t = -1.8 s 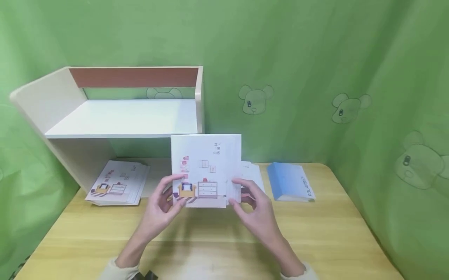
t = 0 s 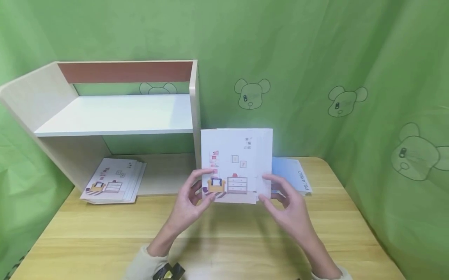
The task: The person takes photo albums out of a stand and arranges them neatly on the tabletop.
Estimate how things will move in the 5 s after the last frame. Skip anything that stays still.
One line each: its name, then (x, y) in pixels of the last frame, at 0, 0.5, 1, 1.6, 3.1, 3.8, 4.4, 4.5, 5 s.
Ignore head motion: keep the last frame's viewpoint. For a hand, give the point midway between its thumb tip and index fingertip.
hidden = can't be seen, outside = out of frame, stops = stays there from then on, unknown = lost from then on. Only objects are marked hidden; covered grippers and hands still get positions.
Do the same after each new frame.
stack of white photo albums with armchair cover: (236, 166) (247, 169) (262, 174) (276, 178) (300, 194) (310, 201) (315, 209) (315, 211) (315, 217)
left hand: (225, 183) (236, 185) (248, 187) (261, 192) (286, 207) (295, 212) (302, 219) (303, 220) (304, 226)
right hand: (272, 187) (283, 191) (297, 195) (310, 200) (337, 216) (346, 222) (352, 229) (353, 230) (353, 235)

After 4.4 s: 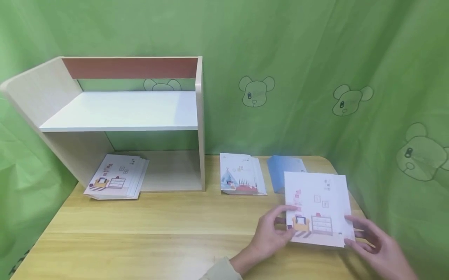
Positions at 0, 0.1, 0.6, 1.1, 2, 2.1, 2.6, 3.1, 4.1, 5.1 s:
stack of white photo albums with armchair cover: (319, 208) (319, 210) (319, 216) (317, 220) (314, 221) stops
left hand: (306, 218) (307, 219) (307, 225) (307, 229) (307, 230) (307, 229) (306, 228) (307, 228) (307, 227) (296, 227)
right hand: (356, 229) (357, 230) (356, 234) (353, 239) (351, 240) (351, 240) (349, 239) (349, 238) (348, 236) (341, 220)

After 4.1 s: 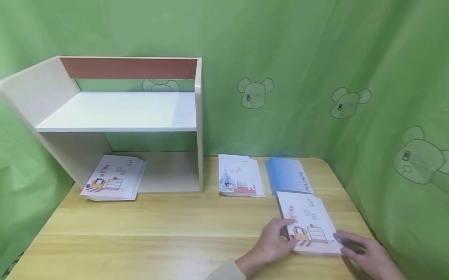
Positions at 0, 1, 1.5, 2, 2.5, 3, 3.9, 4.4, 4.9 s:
left hand: (305, 229) (294, 229) (281, 226) (265, 216) (251, 205) (237, 198) (213, 188) (200, 186) (185, 181)
right hand: (346, 238) (339, 222) (326, 212) (317, 206) (305, 199) (294, 194) (274, 188) (260, 186) (247, 185)

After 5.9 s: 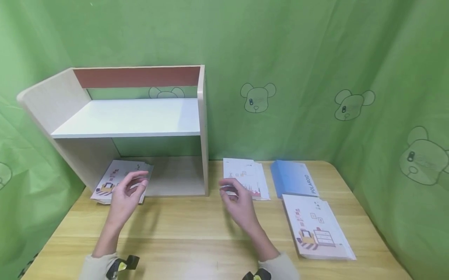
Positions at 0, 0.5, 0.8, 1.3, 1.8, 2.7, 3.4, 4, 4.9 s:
left hand: (159, 177) (147, 176) (140, 175) (127, 177) (118, 179) (107, 185) (108, 189) (109, 189) (115, 189)
right hand: (231, 187) (218, 187) (211, 188) (201, 189) (191, 189) (177, 193) (167, 196) (159, 197) (151, 194)

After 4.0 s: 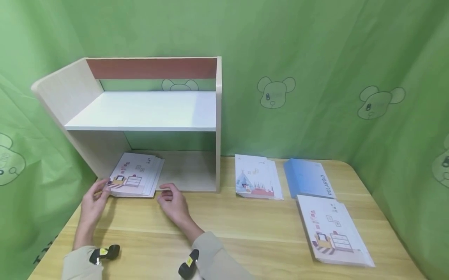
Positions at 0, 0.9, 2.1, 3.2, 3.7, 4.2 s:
stack of white photo albums with armchair cover: (135, 174) (135, 174) (133, 179) (141, 181) (147, 182) (150, 180)
left hand: (122, 182) (127, 182) (127, 188) (132, 191) (140, 192) (143, 192)
right hand: (171, 192) (162, 189) (164, 190) (172, 192) (179, 193) (184, 192)

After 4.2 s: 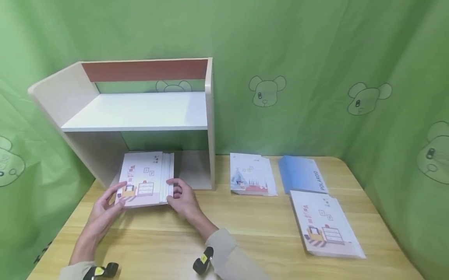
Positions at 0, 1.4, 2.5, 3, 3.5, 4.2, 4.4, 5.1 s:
stack of white photo albums with armchair cover: (145, 179) (151, 178) (159, 174) (163, 174) (171, 173) (182, 172) (186, 172) (198, 172)
left hand: (139, 191) (143, 192) (149, 192) (154, 191) (160, 191) (172, 190) (175, 190) (186, 190)
right hand: (179, 190) (187, 192) (197, 191) (202, 191) (209, 191) (221, 191) (225, 191) (237, 191)

